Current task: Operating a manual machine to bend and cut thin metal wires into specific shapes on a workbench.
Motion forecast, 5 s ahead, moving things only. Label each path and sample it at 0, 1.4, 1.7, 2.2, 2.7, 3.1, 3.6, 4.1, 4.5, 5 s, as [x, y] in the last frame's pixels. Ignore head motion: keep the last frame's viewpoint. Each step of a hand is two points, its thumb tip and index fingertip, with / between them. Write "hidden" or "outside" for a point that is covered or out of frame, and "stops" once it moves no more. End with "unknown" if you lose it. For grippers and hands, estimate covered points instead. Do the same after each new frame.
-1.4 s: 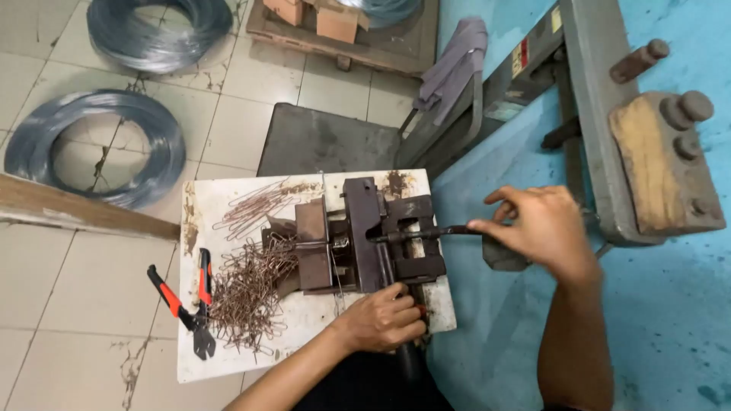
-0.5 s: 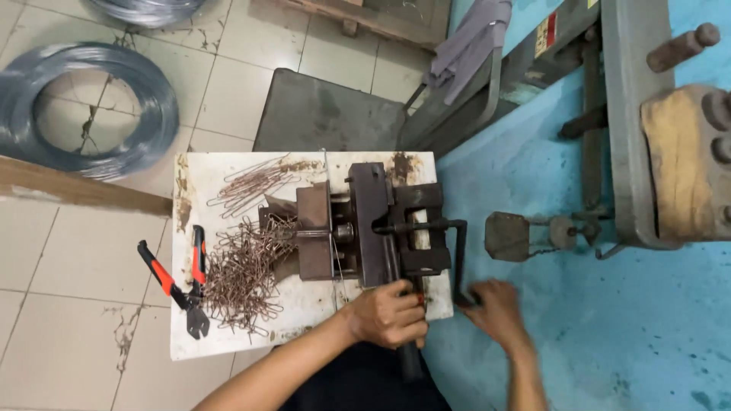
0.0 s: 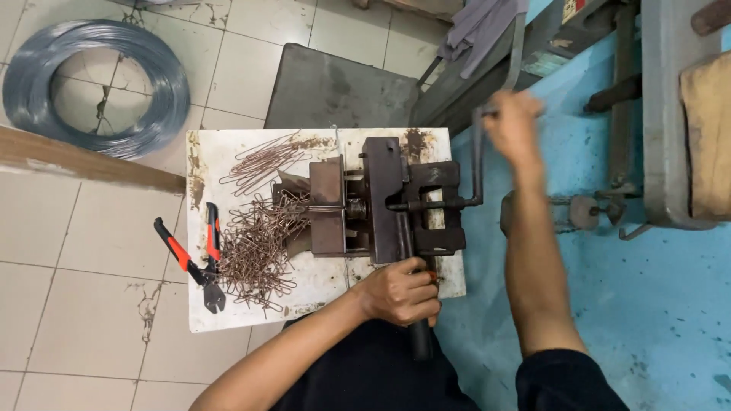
black metal hand crank: [477, 171] [502, 226] [495, 167] [467, 209] [502, 224] [473, 197] [504, 238] [482, 175] [485, 238] [497, 176]
left hand: [444, 321]/[429, 304] [445, 311]/[423, 309] [460, 305]/[430, 301] [447, 313]/[421, 307] [441, 312]/[418, 308] [447, 311]/[422, 311] [443, 307]/[421, 312] [442, 301]/[422, 307] [433, 314]/[428, 308] [439, 312]/[429, 309]
right hand: [487, 120]/[493, 106] [569, 287]/[562, 268] [524, 116]/[557, 128] [454, 237]/[455, 229] [568, 264]/[571, 245] [467, 150]/[466, 150] [568, 316]/[558, 286] [492, 115]/[489, 103] [484, 307]/[489, 296] [521, 125]/[533, 112]

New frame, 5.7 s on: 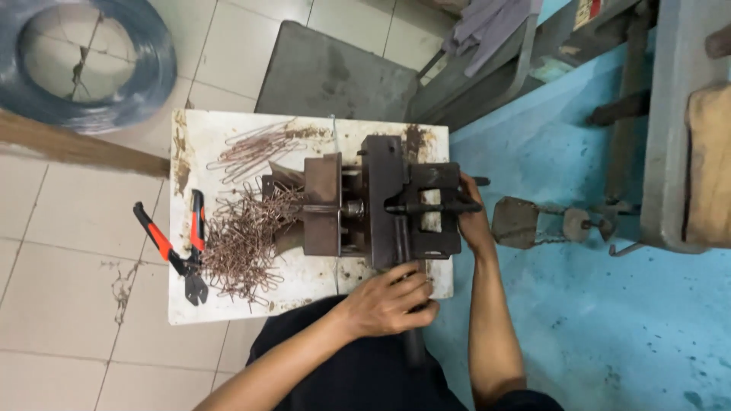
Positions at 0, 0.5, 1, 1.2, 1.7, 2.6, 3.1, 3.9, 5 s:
black metal hand crank: [468, 207] [460, 204] [452, 201] [453, 204] [455, 205] [476, 209] [477, 208] [500, 210] [489, 211]
hinged metal clamp lever: [401, 242] [402, 252] [417, 239] [425, 208] [402, 65] [390, 41] stops
left hand: [432, 302]/[431, 306] [409, 318]/[401, 309] [432, 297]/[417, 290] [425, 246]/[421, 241] [410, 125]/[406, 127] [371, 216]/[372, 210] [369, 215]/[351, 231] [252, 191]/[257, 179] [262, 184]/[254, 175]
right hand: [454, 193]/[455, 171] [487, 215]/[458, 186] [473, 210]/[456, 193] [473, 215]/[454, 202] [476, 204]/[458, 205] [497, 206]/[474, 215] [498, 206]/[474, 212] [497, 219]/[518, 196] [325, 235]/[321, 199]

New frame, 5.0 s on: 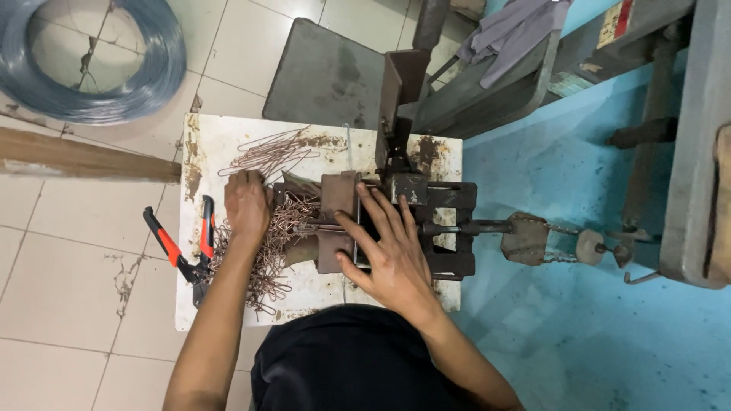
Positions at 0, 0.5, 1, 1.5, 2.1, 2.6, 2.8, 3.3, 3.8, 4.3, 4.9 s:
thin looped copper wire: hidden hidden [273, 200] [345, 251] [364, 231] [357, 235] [360, 239] [365, 236] [355, 244] [347, 234] [339, 234]
left hand: [270, 187]/[262, 177] [250, 199]/[254, 191] [246, 222]/[256, 211] [325, 258]/[339, 248] [347, 236]/[356, 228] [343, 241]/[344, 232] [346, 247]/[348, 232] [338, 246]/[352, 233] [334, 243]/[342, 236] [315, 239]/[323, 230] [304, 247]/[315, 235]
right hand: [337, 253]/[335, 216] [339, 257]/[338, 219] [340, 260]/[342, 218] [360, 258]/[370, 215] [372, 244]/[374, 237] [376, 243]/[370, 237] [379, 247]/[369, 239] [381, 238]/[380, 231] [369, 252]/[368, 244] [368, 241]/[366, 239] [367, 246]/[361, 244]

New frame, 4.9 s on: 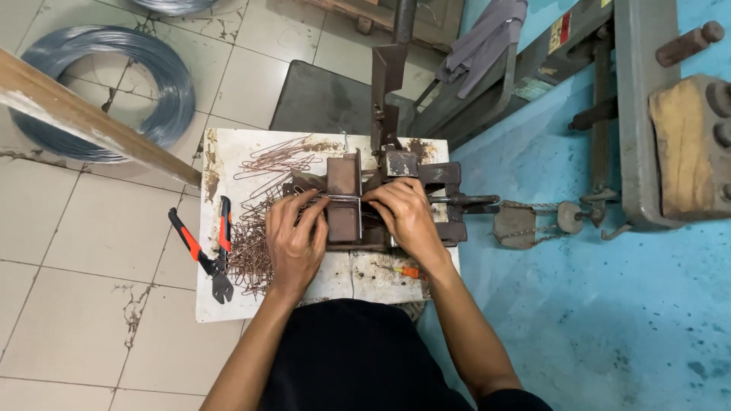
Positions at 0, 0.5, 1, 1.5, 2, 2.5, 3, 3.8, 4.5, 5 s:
thin looped copper wire: [346, 198] [353, 196] [350, 197] [362, 198] [364, 200] [365, 198] [364, 198] [371, 198] [366, 200] [363, 203]
left hand: [317, 213]/[326, 202] [328, 218]/[342, 198] [312, 210]/[315, 188] [335, 218]/[349, 199] [338, 233]/[349, 202] [379, 227]/[352, 196] [364, 228]/[355, 196] [359, 227]/[370, 194] [360, 229]/[369, 196] [359, 232]/[367, 200]
right hand: [370, 203]/[365, 201] [378, 203]/[372, 199] [370, 200]/[366, 200] [390, 210]/[378, 194] [390, 222]/[404, 221] [368, 269]/[367, 256] [382, 242]/[372, 200] [500, 185]/[514, 189] [494, 185]/[482, 197] [495, 185]/[483, 201]

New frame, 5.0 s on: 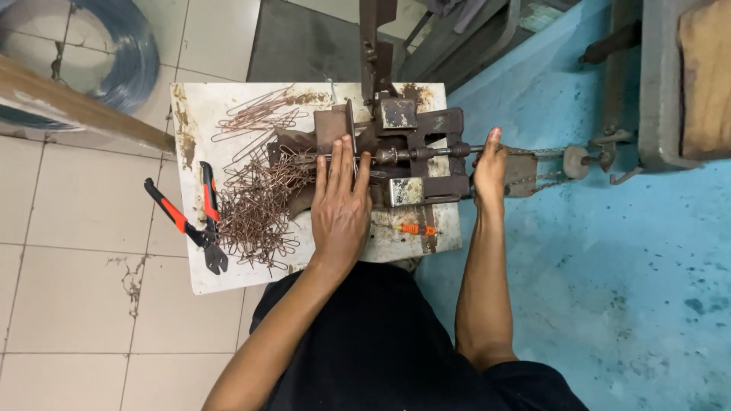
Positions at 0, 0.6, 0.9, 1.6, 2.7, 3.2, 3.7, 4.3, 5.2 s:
black metal hand crank: [482, 153] [483, 160] [485, 158] [470, 155] [498, 150] [516, 150] [527, 155] [528, 156] [467, 162]
hinged metal clamp lever: [378, 11] [378, 11] [378, 11] [378, 11] [378, 11] [378, 11] [378, 11] [480, 136] [417, 184]
left hand: [359, 193]/[365, 157] [360, 192]/[365, 156] [364, 189]/[365, 156] [365, 190]/[364, 153] [341, 198]/[362, 140] [351, 191]/[364, 129] outside [527, 138]/[509, 156] [457, 248]/[451, 244]
right hand: [503, 131]/[487, 149] [489, 126]/[491, 152] [493, 126]/[493, 150] [491, 130]/[493, 141] [504, 146]/[508, 163] [539, 169]/[562, 156] [527, 166]/[557, 156] [533, 165]/[571, 154] [448, 205]/[450, 200]

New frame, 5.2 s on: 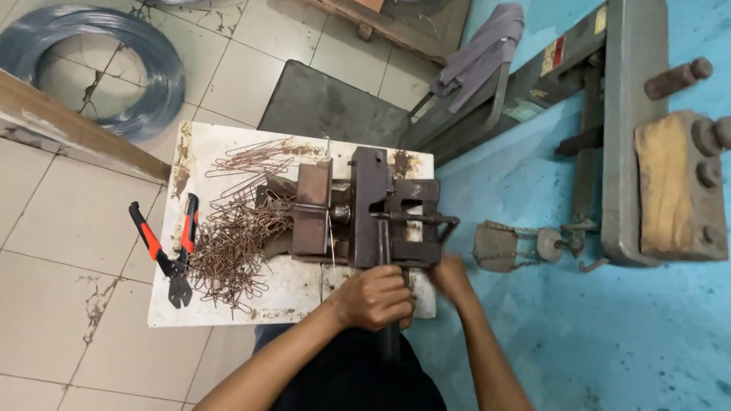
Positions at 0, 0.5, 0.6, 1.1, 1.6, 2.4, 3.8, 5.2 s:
black metal hand crank: [448, 231] [460, 192] [451, 215] [485, 201] [463, 249] [480, 236] [453, 181] [443, 206]
hinged metal clamp lever: [383, 245] [388, 248] [386, 246] [386, 247] [380, 244] [387, 244] [385, 242] [377, 108]
left hand: [410, 313]/[408, 309] [418, 315]/[411, 308] [418, 317]/[407, 308] [422, 313]/[404, 307] [410, 308]/[404, 303] [424, 312]/[405, 305] [429, 309]/[410, 304] [412, 121]/[393, 56]
right hand: [426, 270]/[428, 265] [472, 149]/[470, 142] [432, 187]/[436, 180] [527, 181]/[532, 171] [503, 319]/[492, 307] [534, 275]/[529, 268] [467, 141]/[462, 122] [452, 196]/[444, 190]

